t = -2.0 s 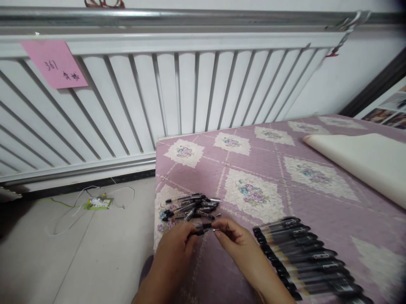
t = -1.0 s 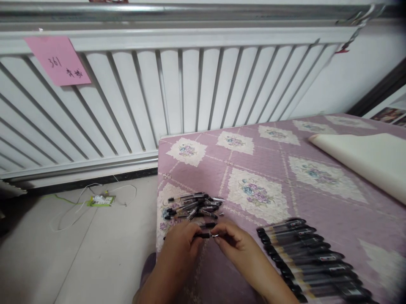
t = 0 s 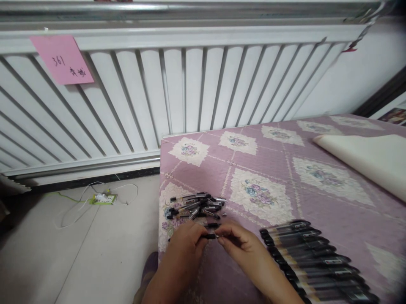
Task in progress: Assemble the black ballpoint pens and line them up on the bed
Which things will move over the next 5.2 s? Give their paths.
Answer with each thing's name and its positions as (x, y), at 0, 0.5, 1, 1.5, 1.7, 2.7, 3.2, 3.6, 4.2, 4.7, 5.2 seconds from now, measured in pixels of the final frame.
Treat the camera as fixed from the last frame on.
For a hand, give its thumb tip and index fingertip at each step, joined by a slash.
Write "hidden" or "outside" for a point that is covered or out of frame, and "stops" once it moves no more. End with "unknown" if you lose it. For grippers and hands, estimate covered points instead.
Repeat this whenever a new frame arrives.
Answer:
black ballpoint pen: (202, 236) (203, 238) (208, 232) (209, 233) (208, 233) (207, 232) (207, 232) (203, 225) (202, 227) (204, 227) (206, 228)
black and clear pen cap: hidden hidden hidden hidden hidden hidden hidden hidden hidden (233, 217) (233, 229)
left hand: (203, 238)/(211, 239) (204, 238)/(212, 238) (203, 236)/(209, 232) (201, 235)/(207, 236) (200, 235)/(206, 237) (200, 234)/(206, 235) (199, 234)/(205, 237) (194, 226)/(199, 226) (193, 222)/(196, 220) (194, 224)/(198, 224) (198, 229)/(204, 230)
right hand: (219, 237)/(213, 233) (217, 232)/(215, 239) (224, 229)/(218, 229) (227, 225)/(223, 230) (224, 228)/(223, 234) (228, 225)/(224, 229) (224, 227)/(224, 236) (224, 226)/(217, 221) (215, 236)/(210, 222) (238, 217)/(236, 213) (229, 224)/(226, 221)

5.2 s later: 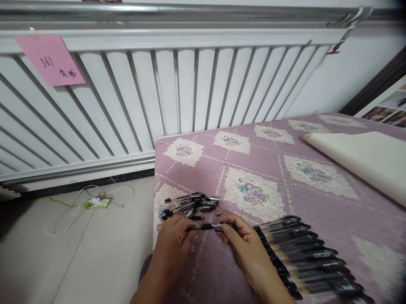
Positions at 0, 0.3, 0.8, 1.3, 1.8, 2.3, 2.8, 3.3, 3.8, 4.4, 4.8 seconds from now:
black ballpoint pen: (199, 227) (203, 228) (204, 230) (210, 233) (237, 238) (255, 231) (274, 220) (270, 216) stops
black ballpoint pen: (199, 231) (199, 231) (199, 231) (199, 231) (199, 231) (199, 231) (199, 231) (199, 231) (208, 229) (205, 234) (207, 236)
black and clear pen cap: (226, 227) (222, 227) (220, 229) (224, 231) (252, 232) (268, 223) (285, 218) (284, 214) stops
left hand: (192, 229)/(197, 229) (194, 230)/(200, 231) (196, 233)/(204, 236) (202, 238)/(207, 234) (211, 248)/(216, 242) (234, 241)/(234, 239) (259, 221)/(257, 223) (219, 227)/(224, 217) (199, 234)/(203, 226) (201, 236)/(203, 235) (202, 237)/(204, 235)
right hand: (221, 222)/(219, 219) (217, 223)/(214, 222) (215, 227)/(210, 225) (221, 231)/(218, 221) (259, 229)/(249, 224) (365, 234)/(345, 224) (402, 253)/(372, 242) (311, 237)/(294, 229) (229, 236)/(218, 223) (220, 233)/(215, 214) (223, 231)/(217, 223)

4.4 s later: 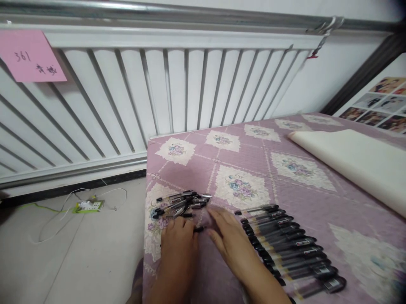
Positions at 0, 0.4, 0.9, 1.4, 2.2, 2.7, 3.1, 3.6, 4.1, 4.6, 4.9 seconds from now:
left hand: (192, 232)/(194, 231) (194, 234)/(196, 232) (192, 235)/(196, 233) (192, 233)/(196, 231) (192, 234)/(198, 232) (193, 236)/(201, 235) stops
right hand: (211, 228)/(206, 210) (214, 226)/(208, 218) (216, 227)/(209, 220) (215, 223)/(212, 220) (212, 228)/(206, 228) (211, 232)/(206, 229) (209, 232)/(205, 232) (212, 228)/(207, 225) (209, 233)/(206, 233) (209, 231)/(210, 240) (209, 232)/(207, 238)

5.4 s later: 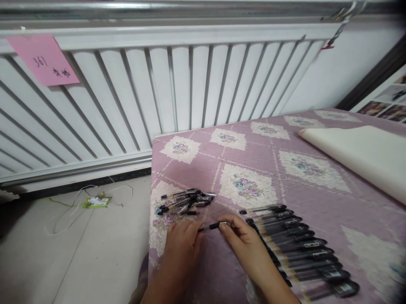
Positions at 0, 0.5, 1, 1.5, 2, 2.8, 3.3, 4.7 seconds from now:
black ballpoint pen: (203, 229) (202, 231) (203, 232) (188, 217) (183, 210) (198, 227) (201, 225) (204, 230)
black and clear pen cap: hidden hidden hidden hidden hidden (224, 225) (232, 221) (219, 230)
left hand: (198, 233)/(203, 223) (197, 236)/(201, 229) (199, 235)/(203, 222) (187, 221)/(190, 215) (180, 214)/(181, 209) (206, 230)/(209, 223) (202, 228)/(207, 223) (202, 234)/(208, 230)
right hand: (220, 223)/(216, 222) (222, 222)/(222, 231) (221, 222)/(219, 228) (222, 220)/(218, 218) (217, 226)/(212, 228) (223, 221)/(221, 214) (238, 215)/(235, 207) (216, 228)/(212, 222)

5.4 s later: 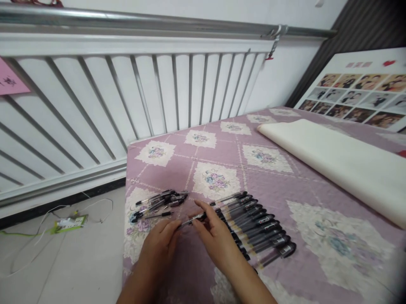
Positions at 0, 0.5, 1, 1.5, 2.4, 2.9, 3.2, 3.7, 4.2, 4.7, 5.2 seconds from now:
black ballpoint pen: (185, 222) (207, 210) (232, 202) (230, 199) stops
black ballpoint pen: (157, 215) (157, 215) (157, 215) (157, 215) (151, 219) (165, 217) (168, 224) (165, 220) (161, 225) stops
black and clear pen cap: (198, 217) (224, 207) hidden hidden hidden hidden hidden hidden hidden hidden hidden
left hand: (175, 230)/(182, 221) (202, 215)/(207, 213) (228, 203)/(229, 200) (211, 207)/(214, 200) (164, 210)/(166, 207) (168, 215)/(172, 213) (173, 219)/(179, 219) (168, 219)/(175, 212) (169, 221)/(178, 214) (169, 221)/(177, 213) (171, 225)/(177, 221)
right hand: (195, 219)/(194, 200) (286, 193)/(276, 185) (323, 204)/(306, 198) (297, 203)/(284, 197) (188, 219)/(181, 217) (184, 219)/(179, 218) (177, 217)/(173, 216) (180, 210)/(180, 211) (184, 212)/(180, 207) (180, 215)/(179, 213) (182, 219)/(175, 218)

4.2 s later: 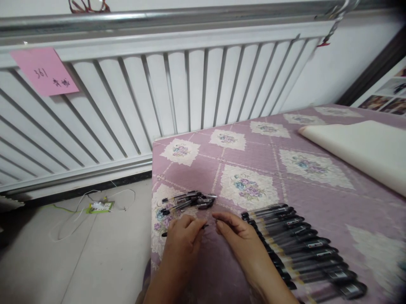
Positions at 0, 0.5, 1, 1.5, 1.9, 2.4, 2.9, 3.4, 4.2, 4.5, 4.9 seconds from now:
black ballpoint pen: (188, 230) (187, 229) (188, 231) (188, 232) (187, 232) (188, 234) (187, 234) (190, 234) (192, 236) (193, 238) (200, 230)
left hand: (199, 228)/(208, 221) (198, 227)/(206, 219) (199, 231)/(206, 228) (198, 231)/(205, 231) (199, 232)/(205, 231) (200, 233)/(207, 231) (200, 233)/(206, 231) (201, 234)/(207, 232) (203, 237)/(210, 236) (203, 238)/(212, 238) (201, 232)/(206, 226)
right hand: (216, 221)/(211, 214) (213, 224)/(211, 221) (213, 228)/(206, 225) (211, 230)/(206, 228) (211, 231)/(206, 230) (212, 233)/(206, 229) (210, 232)/(205, 234) (211, 232)/(208, 229) (213, 229)/(211, 238) (213, 228)/(214, 242) (217, 226)/(215, 232)

